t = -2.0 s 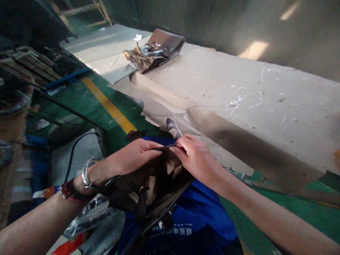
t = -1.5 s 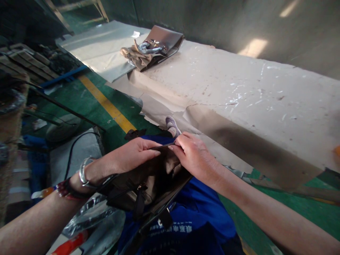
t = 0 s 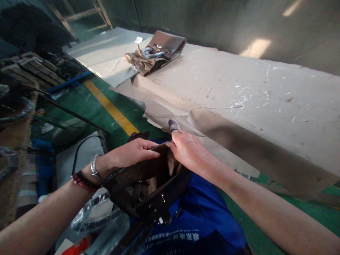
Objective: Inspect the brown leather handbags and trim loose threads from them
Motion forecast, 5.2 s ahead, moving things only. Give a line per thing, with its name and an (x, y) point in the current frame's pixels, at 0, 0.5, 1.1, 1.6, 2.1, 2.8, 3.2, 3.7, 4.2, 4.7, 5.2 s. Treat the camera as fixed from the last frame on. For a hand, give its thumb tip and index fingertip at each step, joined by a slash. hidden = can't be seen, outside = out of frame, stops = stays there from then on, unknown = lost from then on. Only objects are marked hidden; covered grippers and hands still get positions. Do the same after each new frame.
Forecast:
brown leather handbag: (148, 184) (150, 194) (154, 197) (154, 194) (152, 194) (148, 192) (152, 197) (149, 201) (165, 179) (156, 177) (151, 169)
left hand: (162, 157)/(167, 157) (171, 154)/(179, 154) (170, 155)/(175, 156) (170, 156)/(175, 158) (170, 158)/(176, 157) (173, 152)/(180, 150) (172, 155)/(182, 156) (149, 148)/(164, 150) (138, 154)/(147, 155) (133, 147)/(142, 148) (131, 143)/(137, 147)
right hand: (172, 143)/(173, 145) (175, 147)/(178, 154) (181, 155)/(186, 159) (182, 151)/(187, 156) (179, 150)/(180, 142) (178, 150)/(177, 153) (179, 151)/(181, 146) (185, 154)/(174, 160) (166, 140)/(157, 130) (152, 137)/(149, 139) (146, 134)/(140, 135)

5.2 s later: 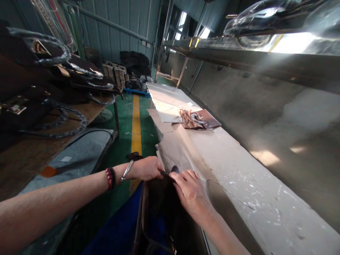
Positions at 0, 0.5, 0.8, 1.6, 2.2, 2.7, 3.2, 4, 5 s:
brown leather handbag: (165, 218) (162, 224) (158, 234) (160, 243) (168, 247) (171, 245) (177, 229) (247, 236) (208, 219)
left hand: (162, 179)/(162, 185) (161, 180)/(163, 186) (162, 183)/(165, 187) (167, 188)/(168, 191) (176, 192)/(179, 192) (176, 193)/(178, 194) (196, 174)/(197, 175) (258, 114)/(261, 112) unknown
right hand: (177, 181)/(171, 176) (174, 180)/(174, 184) (174, 180)/(176, 183) (172, 182)/(174, 188) (183, 189)/(182, 190) (184, 189)/(187, 198) (212, 179)/(218, 195) unknown

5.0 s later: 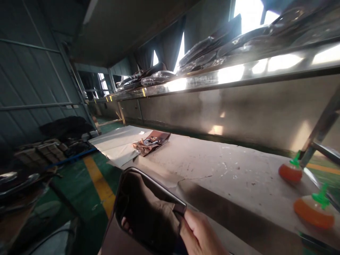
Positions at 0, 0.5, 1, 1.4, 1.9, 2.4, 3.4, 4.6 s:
brown leather handbag: (146, 216) (127, 229) outside outside outside outside outside outside
right hand: (177, 213)/(172, 228) (156, 199)/(155, 207) (183, 246)/outside (192, 251)/outside outside (202, 254)/(193, 245) (194, 237)/(205, 253) (185, 239)/(197, 250)

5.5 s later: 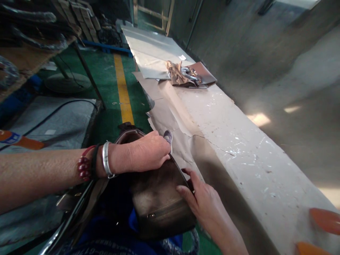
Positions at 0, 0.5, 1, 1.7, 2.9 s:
brown leather handbag: (138, 193) (134, 192) (125, 195) (132, 187) (136, 191)
left hand: (169, 156)/(160, 155) (159, 158)/(157, 153) (153, 153)/(148, 154) (161, 145)/(154, 146) (149, 146)/(145, 147)
right hand: (178, 183)/(182, 172) (172, 167)/(174, 175) (170, 167)/(173, 176) (167, 162)/(172, 157) (164, 148)/(163, 156)

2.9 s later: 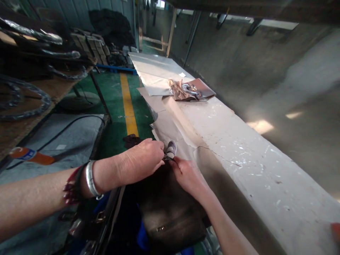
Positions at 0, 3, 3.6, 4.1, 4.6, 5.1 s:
brown leather handbag: (149, 205) (155, 221) (153, 183) (150, 183) (148, 184) (144, 187)
left hand: (159, 160)/(154, 161) (131, 190)/(159, 178) (135, 166)/(162, 157) (135, 161)/(162, 152) (152, 154)/(158, 153) (151, 155)/(156, 154)

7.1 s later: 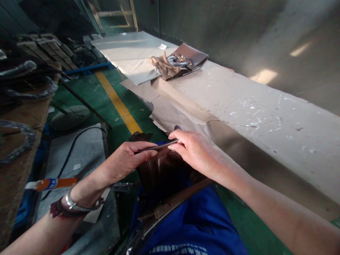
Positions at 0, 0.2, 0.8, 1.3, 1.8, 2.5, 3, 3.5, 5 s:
brown leather handbag: (167, 181) (167, 179) (167, 181) (171, 188) (172, 186) (165, 181) (168, 185) (169, 184) (162, 177)
left hand: (159, 153)/(162, 150) (157, 153)/(161, 149) (166, 154)/(167, 157) (165, 155)/(166, 161) (167, 157)/(168, 163) (163, 159)/(165, 157) (170, 148)/(180, 150) (168, 148)/(173, 153) (164, 146)/(169, 151)
right hand: (172, 146)/(169, 142) (171, 145)/(170, 148) (167, 147)/(169, 150) (180, 150)/(184, 152) (179, 144)/(183, 147) (172, 142)/(173, 146) (175, 145)/(174, 141) (184, 144)/(186, 143) (176, 141)/(179, 143)

